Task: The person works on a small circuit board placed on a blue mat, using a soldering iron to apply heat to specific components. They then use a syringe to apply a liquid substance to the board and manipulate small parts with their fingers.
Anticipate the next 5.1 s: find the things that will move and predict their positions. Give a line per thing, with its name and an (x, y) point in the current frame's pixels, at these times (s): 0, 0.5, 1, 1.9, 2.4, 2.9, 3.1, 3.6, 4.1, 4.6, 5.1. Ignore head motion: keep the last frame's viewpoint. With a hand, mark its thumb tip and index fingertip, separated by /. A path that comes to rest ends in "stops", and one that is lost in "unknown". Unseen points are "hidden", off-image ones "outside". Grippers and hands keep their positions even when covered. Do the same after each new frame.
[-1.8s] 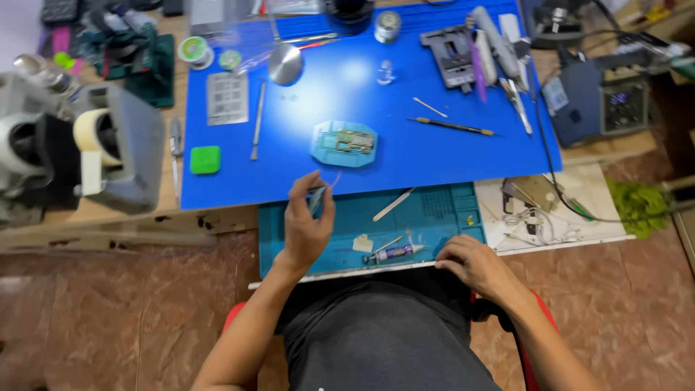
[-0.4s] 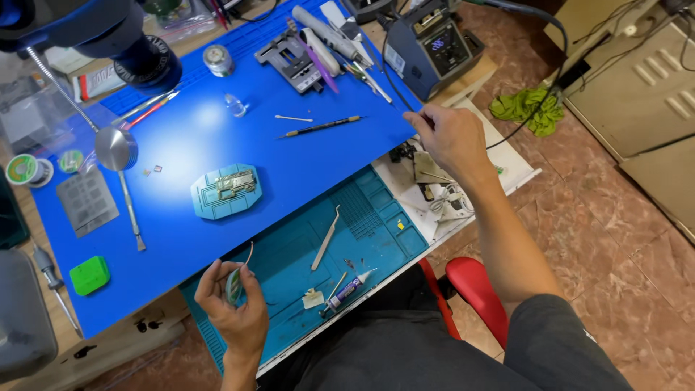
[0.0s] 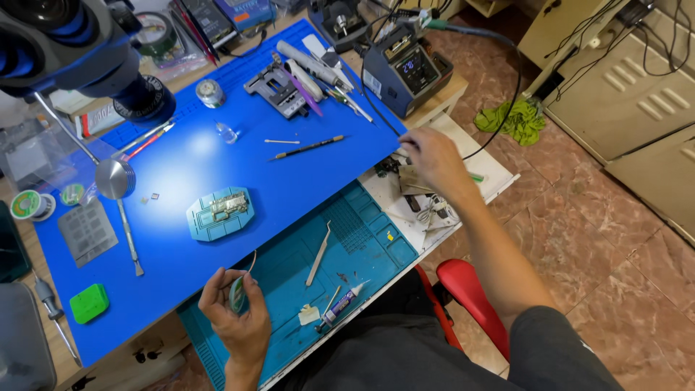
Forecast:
teal desoldering wick spool: (237, 294) (235, 287) (238, 280) (243, 276) (222, 291) (229, 285) (235, 277) (248, 262) (272, 189) stops
gray metal PCB clamp: (278, 90) (278, 90) (278, 90) (278, 90) (278, 90) (271, 97) (284, 125) (286, 156) (282, 158) stops
thin black and gold hand tool: (309, 148) (309, 148) (309, 148) (294, 114) hidden hidden hidden (311, 155) (337, 159) (308, 163) (309, 166)
purple toothbrush: (302, 90) (302, 90) (302, 90) (302, 90) (294, 60) (285, 99) stops
left hand: (249, 281)/(221, 271) (248, 276)/(217, 264) (250, 271)/(221, 257) (259, 263)/(228, 253) (237, 277)/(205, 268) (244, 271)/(214, 262) (245, 265)/(219, 256) (258, 249)/(233, 238) (277, 183)/(259, 167) stops
right hand: (401, 147)/(400, 143) (356, 106)/(356, 104) (348, 106)/(346, 103) (304, 121)/(300, 115) (270, 107)/(302, 91) (268, 115)/(302, 100) (279, 149)/(314, 121) (283, 176)/(317, 147) (333, 165)/(320, 152) (308, 167)/(301, 162) (308, 169)/(306, 166)

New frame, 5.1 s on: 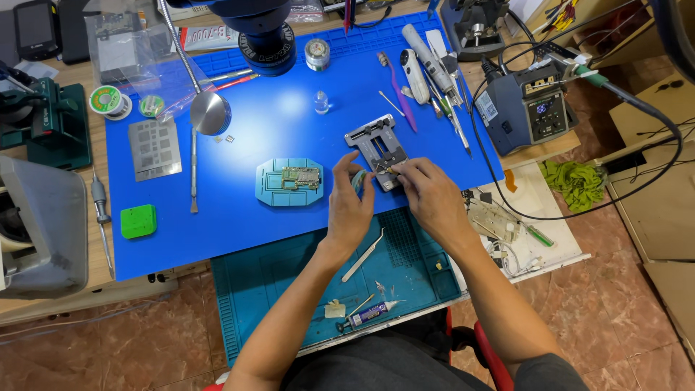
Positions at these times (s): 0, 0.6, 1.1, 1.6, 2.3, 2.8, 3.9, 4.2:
teal desoldering wick spool: (358, 181) (359, 185) (360, 184) (363, 184) (383, 181) (339, 197) (281, 228) (270, 236)
thin black and gold hand tool: (393, 168) (392, 172) (391, 172) hidden hidden hidden (390, 210) (386, 201)
left hand: (364, 179)/(356, 155) (365, 181)/(358, 157) (365, 180)/(358, 158) (369, 178)/(374, 164) (381, 172)/(394, 165) (343, 184)/(355, 176) (289, 213)/(297, 207) (277, 219)/(285, 213)
right hand: (399, 176)/(396, 171) (399, 176)/(397, 172) (399, 177)/(397, 173) (401, 177)/(400, 181) (403, 178)/(401, 186) (404, 176)/(402, 183) (385, 209)/(379, 200) (389, 202)/(390, 197)

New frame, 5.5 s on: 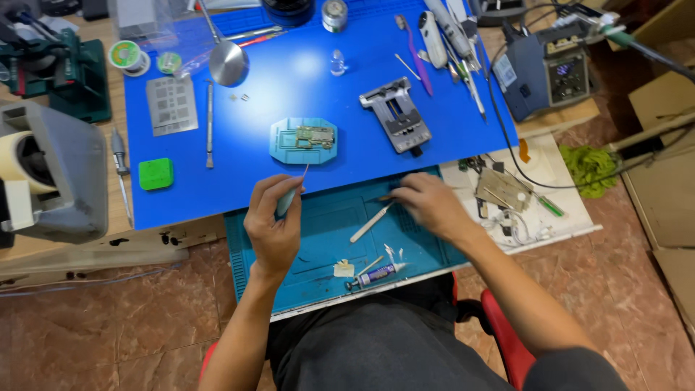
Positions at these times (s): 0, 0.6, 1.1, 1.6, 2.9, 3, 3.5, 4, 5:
teal desoldering wick spool: (286, 202) (270, 214) (261, 203) (259, 166) (273, 158) (272, 159) (262, 161) (261, 162) (275, 159)
thin black and gold hand tool: (389, 198) (455, 105) stops
green-grip corded soldering iron: (630, 42) (630, 42) (630, 42) (630, 42) (630, 42) (630, 42) (630, 42) (633, 42) (407, 138)
white drawer with teal mat: (408, 228) (408, 228) (414, 222) (400, 202) (383, 189) stops
left hand: (293, 185)/(301, 177) (274, 202)/(275, 187) (272, 194)/(269, 177) (271, 159)/(268, 149) (284, 151)/(283, 145) (286, 152)/(281, 143) (277, 152)/(269, 143) (274, 151)/(266, 146) (280, 147)/(282, 144)
right hand: (399, 197)/(396, 196) (419, 140)/(420, 126) (421, 278)/(430, 279) (409, 240)/(411, 234) (413, 209)/(406, 202) (446, 175)/(465, 202) (603, 67)/(620, 57) (616, 24)/(616, 21) (393, 147)/(385, 137)

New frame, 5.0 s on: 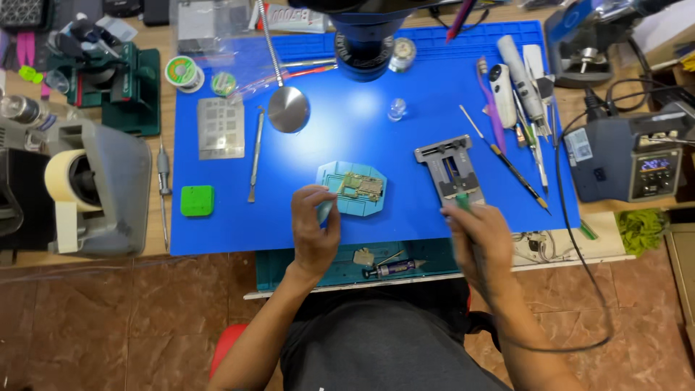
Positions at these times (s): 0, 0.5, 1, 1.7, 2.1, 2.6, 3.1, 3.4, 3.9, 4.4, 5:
teal desoldering wick spool: (324, 211) (340, 210) (339, 201) stops
green-grip corded soldering iron: (467, 213) (395, 213) (387, 206) (382, 205) stops
left hand: (330, 197)/(333, 198) (345, 203)/(344, 193) (347, 193)/(339, 179) stops
right hand: (449, 218)/(443, 208) (383, 209)/(381, 193) (376, 205)/(373, 191) (371, 204)/(370, 190) stops

